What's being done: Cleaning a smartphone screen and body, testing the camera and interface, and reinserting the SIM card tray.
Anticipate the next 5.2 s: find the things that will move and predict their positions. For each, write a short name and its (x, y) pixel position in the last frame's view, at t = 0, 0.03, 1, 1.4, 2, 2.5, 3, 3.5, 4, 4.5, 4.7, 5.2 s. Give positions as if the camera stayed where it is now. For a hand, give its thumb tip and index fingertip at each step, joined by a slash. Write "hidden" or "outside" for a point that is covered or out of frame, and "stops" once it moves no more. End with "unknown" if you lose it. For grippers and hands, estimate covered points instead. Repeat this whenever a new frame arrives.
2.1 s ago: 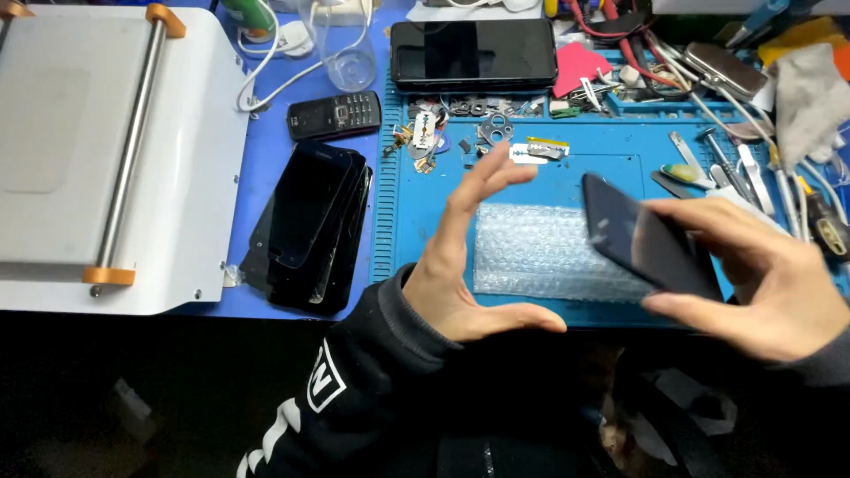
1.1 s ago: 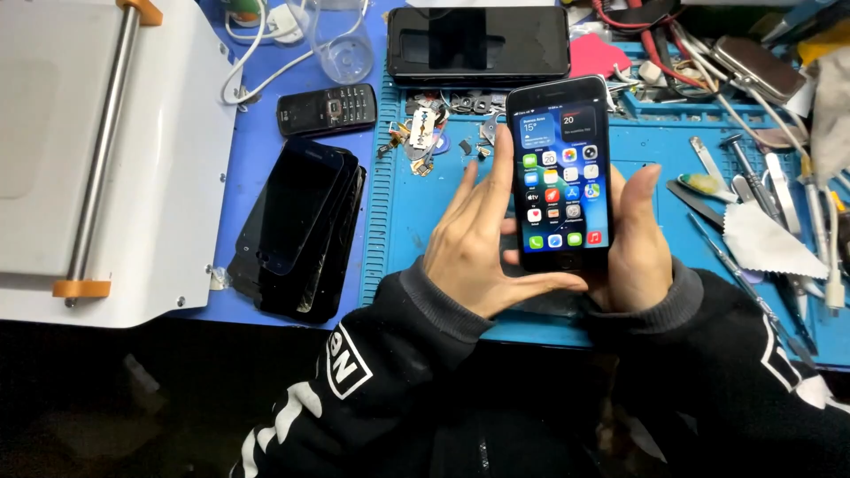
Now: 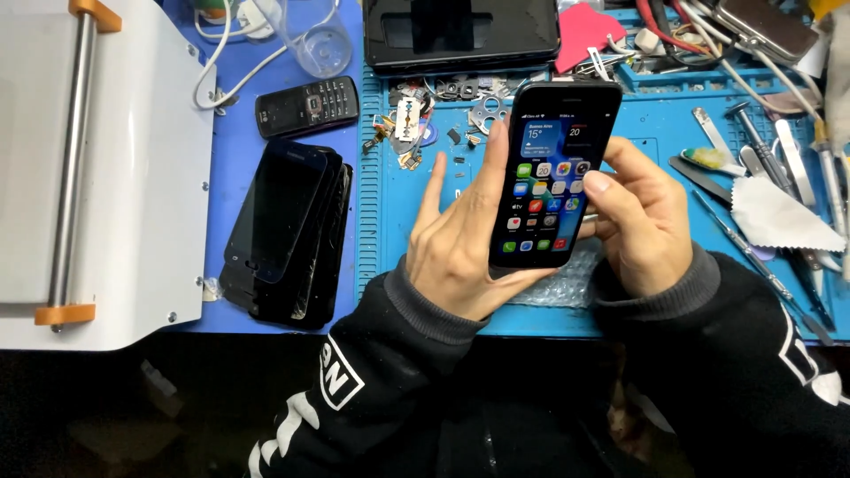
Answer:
black smartphone: (552, 178) (553, 179) (536, 163) (533, 166) (537, 157) (539, 162) (533, 159) (546, 166) (538, 164) (538, 160) (546, 165) (562, 170)
left hand: (565, 268)/(491, 131) (565, 269)/(491, 131) (554, 255)/(467, 126) (555, 265)/(465, 133) (550, 263)/(470, 135) (550, 271)/(472, 144) (549, 269)/(464, 142) (549, 268)/(481, 149) (554, 278)/(471, 148) (547, 272)/(469, 149) (539, 264)/(464, 158) (535, 245)/(471, 165)
right hand: (596, 177)/(569, 148) (595, 177)/(570, 149) (616, 186)/(559, 136) (606, 184)/(547, 139) (577, 202)/(561, 135) (581, 201)/(561, 149) (597, 191)/(560, 137) (563, 201)/(560, 160) (605, 182)/(556, 143) (601, 193)/(559, 141) (618, 223)/(570, 138) (568, 249)/(573, 161)

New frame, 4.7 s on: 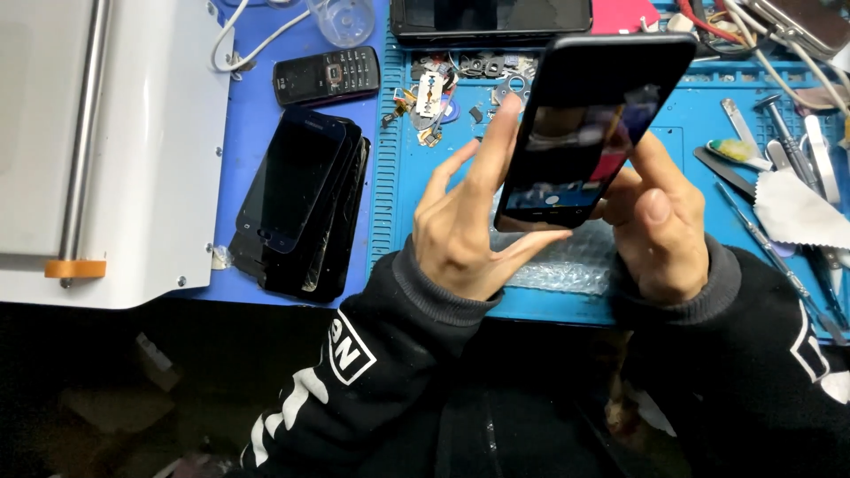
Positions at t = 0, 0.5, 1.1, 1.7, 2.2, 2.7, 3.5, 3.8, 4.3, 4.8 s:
black smartphone: (584, 135) (602, 139) (582, 148) (576, 148) (577, 152) (570, 149) (572, 144) (574, 143) (574, 138) (565, 151)
left hand: (566, 240)/(502, 120) (564, 220)/(509, 128) (574, 258)/(493, 139) (583, 270)/(494, 129) (577, 254)/(500, 133) (585, 271)/(499, 120) (581, 271)/(495, 125) (579, 272)/(498, 131) (571, 257)/(504, 136) (559, 220)/(485, 136)
right hand: (658, 198)/(609, 110) (600, 224)/(612, 132) (597, 224)/(603, 139) (654, 186)/(610, 138) (559, 231)/(603, 140) (622, 200)/(600, 128) (597, 221)/(608, 142) (634, 209)/(610, 145) (604, 212)/(600, 143) (554, 227)/(572, 163)

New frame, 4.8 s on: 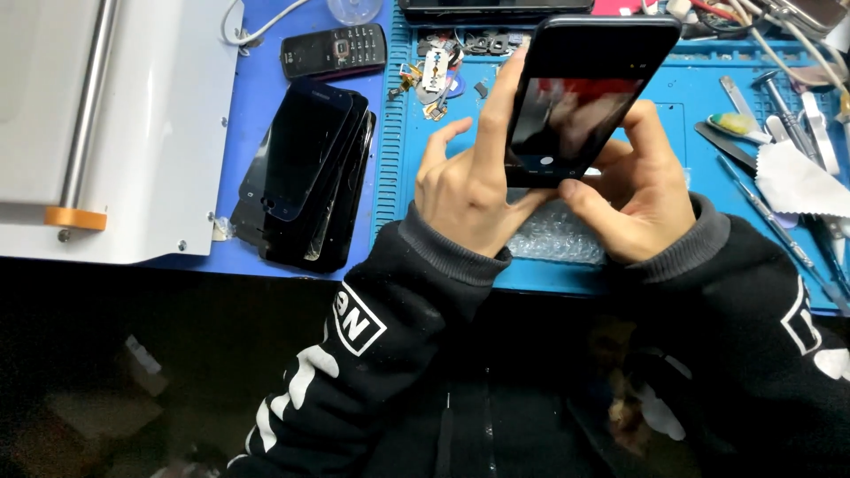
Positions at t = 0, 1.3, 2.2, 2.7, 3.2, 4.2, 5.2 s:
black smartphone: (578, 104) (560, 133) (570, 138) (594, 119) (573, 98) (569, 100) (569, 103)
left hand: (570, 180)/(502, 77) (560, 170)/(484, 74) (518, 151)/(486, 78) (569, 194)/(503, 74) (571, 199)/(486, 53) (572, 215)/(487, 59) (564, 215)/(493, 61)
right hand: (565, 187)/(584, 118) (556, 192)/(571, 106) (545, 197)/(565, 128) (554, 193)/(602, 86) (564, 191)/(591, 99) (553, 199)/(581, 92) (553, 197)/(579, 97)

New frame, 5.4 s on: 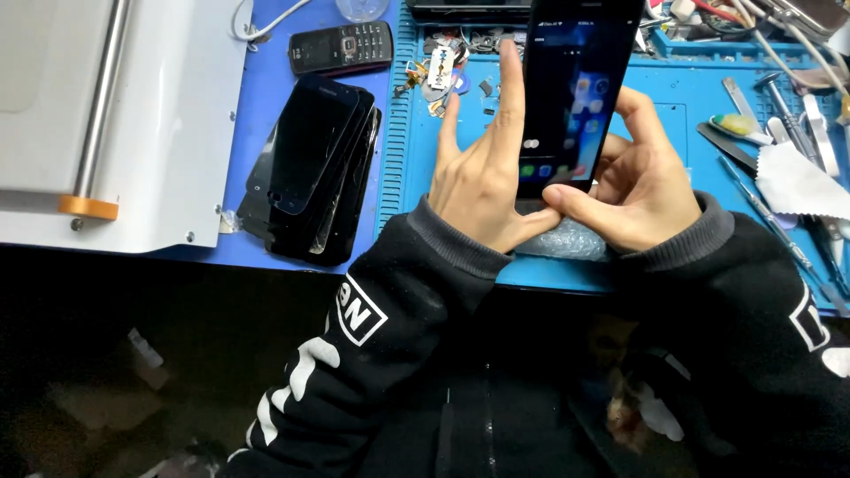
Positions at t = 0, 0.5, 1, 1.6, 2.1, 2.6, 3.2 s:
black smartphone: (575, 96) (595, 106) (592, 103) (603, 120) (625, 122) stops
left hand: (571, 210)/(500, 50) (581, 216)/(530, 54) (578, 219)/(527, 56) (599, 246)/(535, 69) (593, 243)/(554, 83) (585, 242)/(563, 92) (584, 239)/(564, 98)
right hand: (557, 195)/(584, 89) (614, 127)/(602, 92) (580, 164)/(593, 91) (721, 97)/(590, 94) (695, 75)/(580, 94) (712, 72)/(589, 96) (708, 70)/(585, 88)

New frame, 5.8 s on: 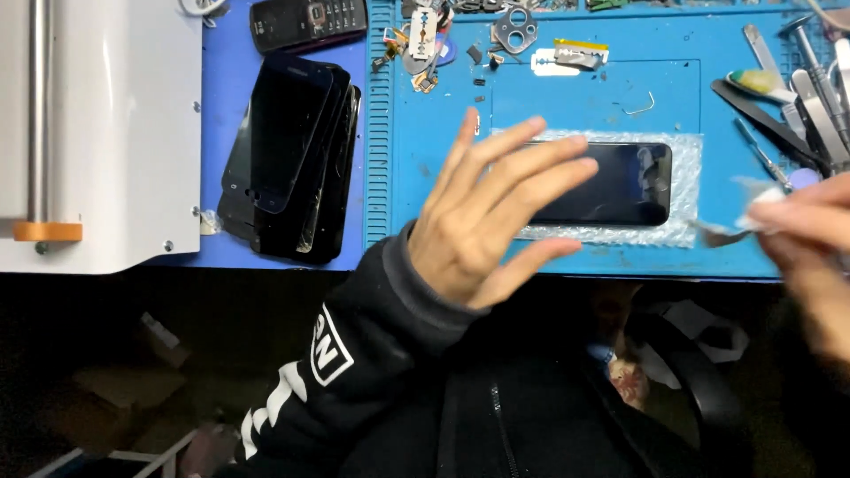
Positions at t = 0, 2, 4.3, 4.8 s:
white cleaning cloth: (746, 212) (195, 266) (346, 274) (566, 289)
left hand: (574, 250)/(573, 167) (237, 248)/(281, 237) (368, 262)/(379, 243) (535, 291)/(544, 274)
right hand: (764, 238)/(761, 210) outside unknown

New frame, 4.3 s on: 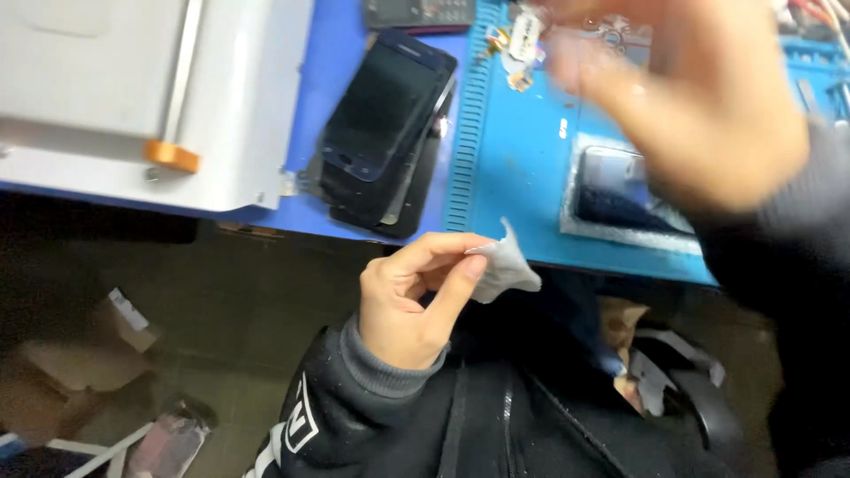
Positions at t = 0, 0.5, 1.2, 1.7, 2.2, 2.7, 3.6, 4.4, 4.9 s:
black smartphone: (637, 194) (637, 194) (637, 194) (656, 213) stops
white cleaning cloth: (503, 268) (643, 316) (829, 259) (701, 243) (668, 222) (670, 215) (696, 221) (640, 235) (692, 211)
left hand: (480, 262)/(491, 247) (622, 308)/(628, 293) (664, 250)/(712, 146) (624, 266)/(666, 117) (622, 259)/(660, 115) (622, 257)/(658, 121) (618, 258)/(653, 121) (621, 257)/(652, 121) (613, 266)/(634, 117)

